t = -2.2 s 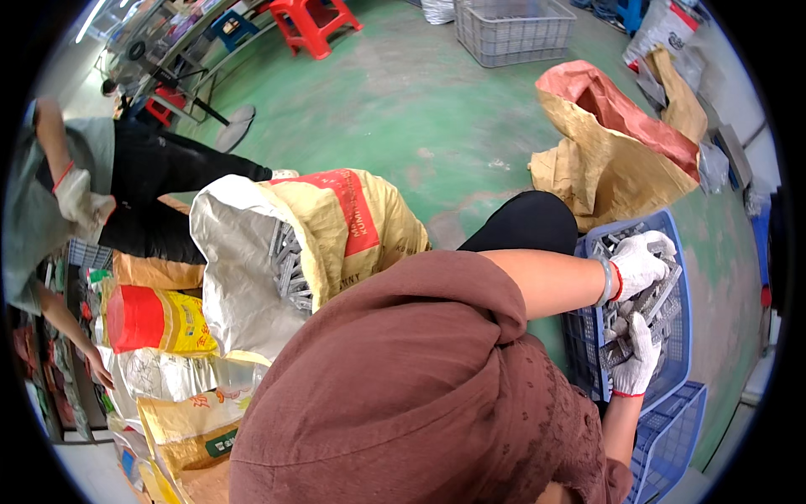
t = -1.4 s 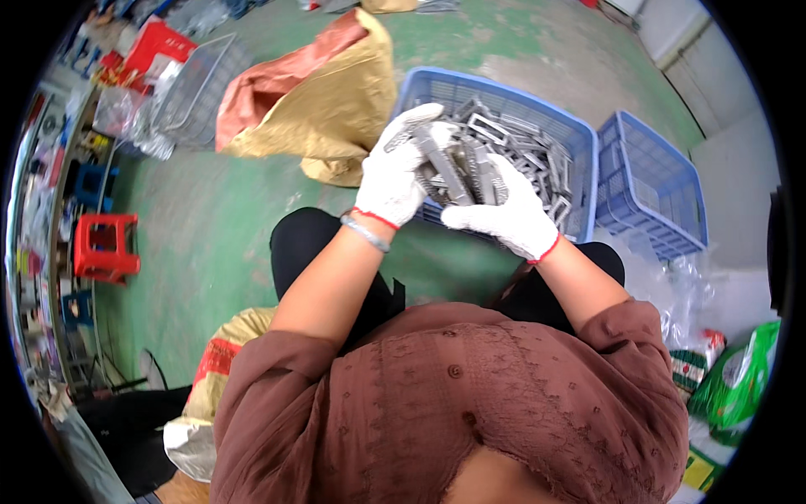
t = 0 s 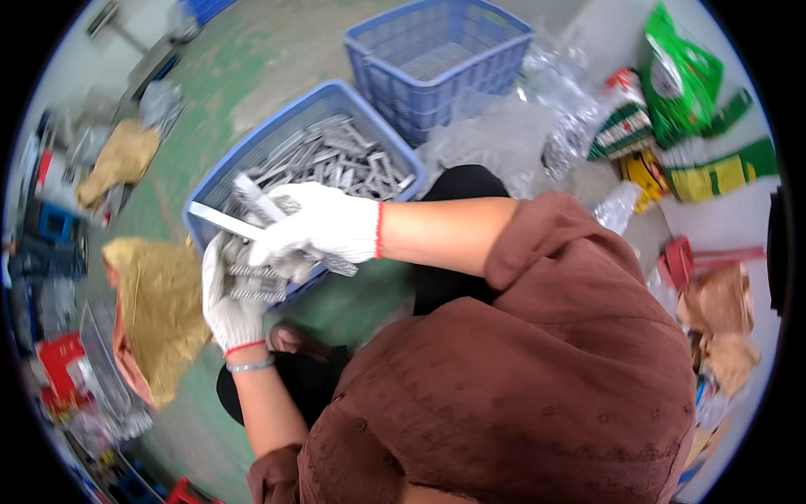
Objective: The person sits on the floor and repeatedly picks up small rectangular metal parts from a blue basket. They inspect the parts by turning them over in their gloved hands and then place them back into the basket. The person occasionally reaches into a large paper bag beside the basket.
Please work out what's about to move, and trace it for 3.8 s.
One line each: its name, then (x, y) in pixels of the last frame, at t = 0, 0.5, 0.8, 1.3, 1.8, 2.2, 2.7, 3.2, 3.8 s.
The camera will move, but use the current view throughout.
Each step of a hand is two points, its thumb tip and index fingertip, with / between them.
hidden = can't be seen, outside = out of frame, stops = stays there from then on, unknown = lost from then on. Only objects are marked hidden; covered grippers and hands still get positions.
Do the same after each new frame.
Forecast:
yellow woven sack with orange lining: (157, 309) (157, 309) (157, 309) (157, 309) (159, 307) (191, 343) (206, 327) (182, 330) (133, 326)
bunch of rectangular metal parts: (271, 224) (470, 68) (502, 104) (477, 80) (256, 187) (247, 196) (265, 194) (272, 200) (275, 205)
left hand: (211, 258)/(221, 235) (220, 261)/(226, 246) (224, 263)/(229, 249) (206, 271)/(207, 247) (75, 333)/(75, 321) (181, 288)/(152, 271) (230, 413)/(246, 411) (148, 374)/(143, 371) (153, 262)/(104, 267)
right hand: (261, 262)/(259, 237) (467, 95)/(471, 88) (510, 121)/(517, 116) (469, 96)/(465, 76) (214, 167)/(229, 188) (217, 144)/(213, 204) (234, 140)/(223, 201) (238, 164)/(244, 205) (235, 150)/(237, 215)

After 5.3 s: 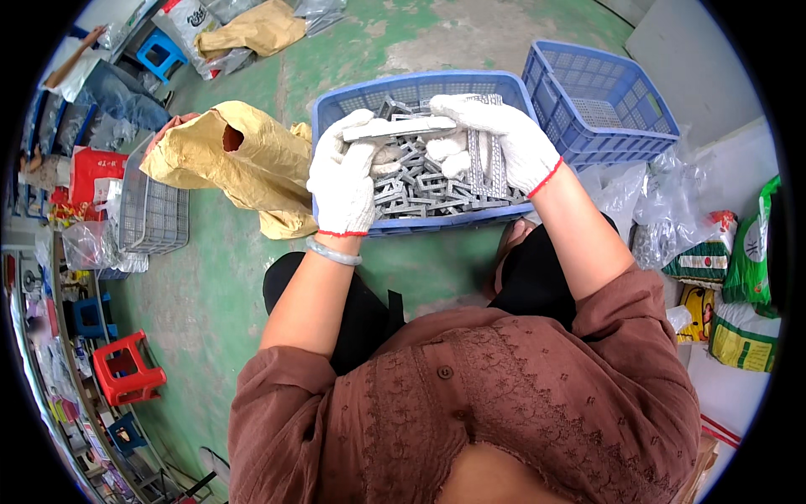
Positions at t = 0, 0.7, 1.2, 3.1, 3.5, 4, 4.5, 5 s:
bunch of rectangular metal parts: (447, 141) (437, 128) (434, 128) (416, 143) (417, 142) (408, 147) (374, 171) (193, 213)
left hand: (370, 133)/(363, 114) (402, 150)/(390, 112) (376, 146)/(374, 110) (391, 157)/(388, 124) (394, 151)/(392, 121) (375, 150)/(375, 118) (332, 152)/(344, 132) (163, 207)/(158, 188)
right hand: (458, 107)/(436, 108) (463, 132)/(448, 75) (454, 136)/(436, 79) (469, 140)/(439, 112) (463, 138)/(441, 114) (444, 159)/(435, 135) (422, 177)/(397, 167) (260, 171)/(239, 126)

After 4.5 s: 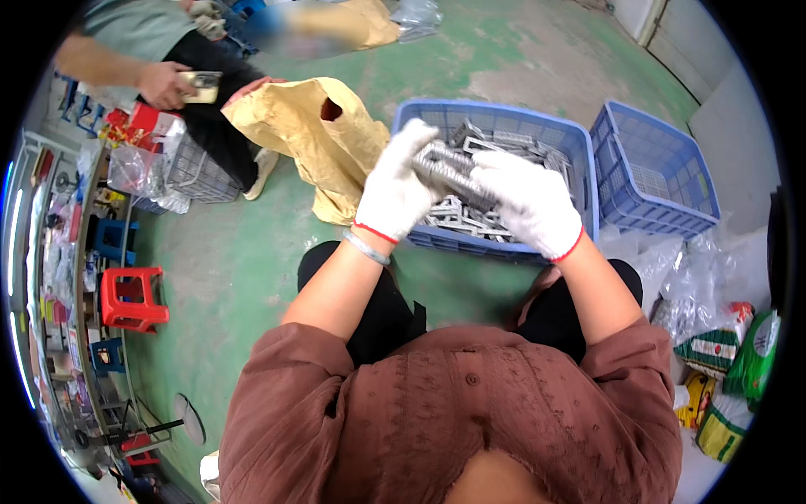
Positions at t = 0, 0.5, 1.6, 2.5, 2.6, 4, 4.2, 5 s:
yellow woven sack with orange lining: (315, 136) (315, 136) (322, 152) (321, 199) (319, 196) (321, 141) stops
bunch of rectangular metal parts: (451, 176) (270, 164) hidden hidden hidden hidden hidden hidden
bunch of rectangular metal parts: hidden hidden hidden hidden hidden (514, 167) (505, 168) (496, 165)
left hand: (419, 149)/(431, 136) (244, 149)/(242, 131) (279, 108)/(278, 97) (294, 224)/(292, 226) (291, 229)/(292, 221) (435, 164)/(441, 163) (453, 155)/(465, 156) (464, 157)/(468, 130)
right hand: (490, 193)/(472, 178) (351, 145)/(340, 101) (315, 152)/(300, 123) (546, 168)/(542, 155) (540, 165)/(537, 150) (519, 177)/(513, 150) (519, 171)/(508, 137) (516, 147)/(512, 136)

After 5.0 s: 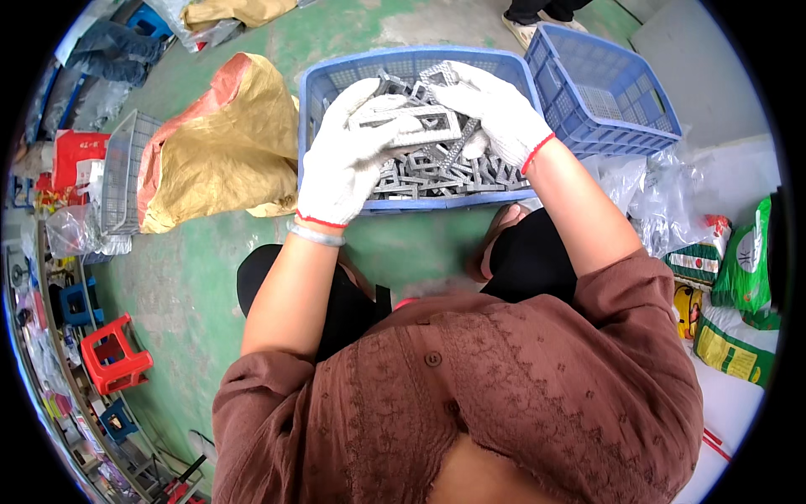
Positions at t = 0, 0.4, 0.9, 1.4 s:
left hand: (378, 122)/(379, 86) (387, 157)/(356, 76) (370, 157)/(359, 83) (376, 163)/(366, 83)
right hand: (443, 94)/(436, 81) (449, 85)/(435, 82) (446, 83)/(440, 56) (452, 85)/(455, 54)

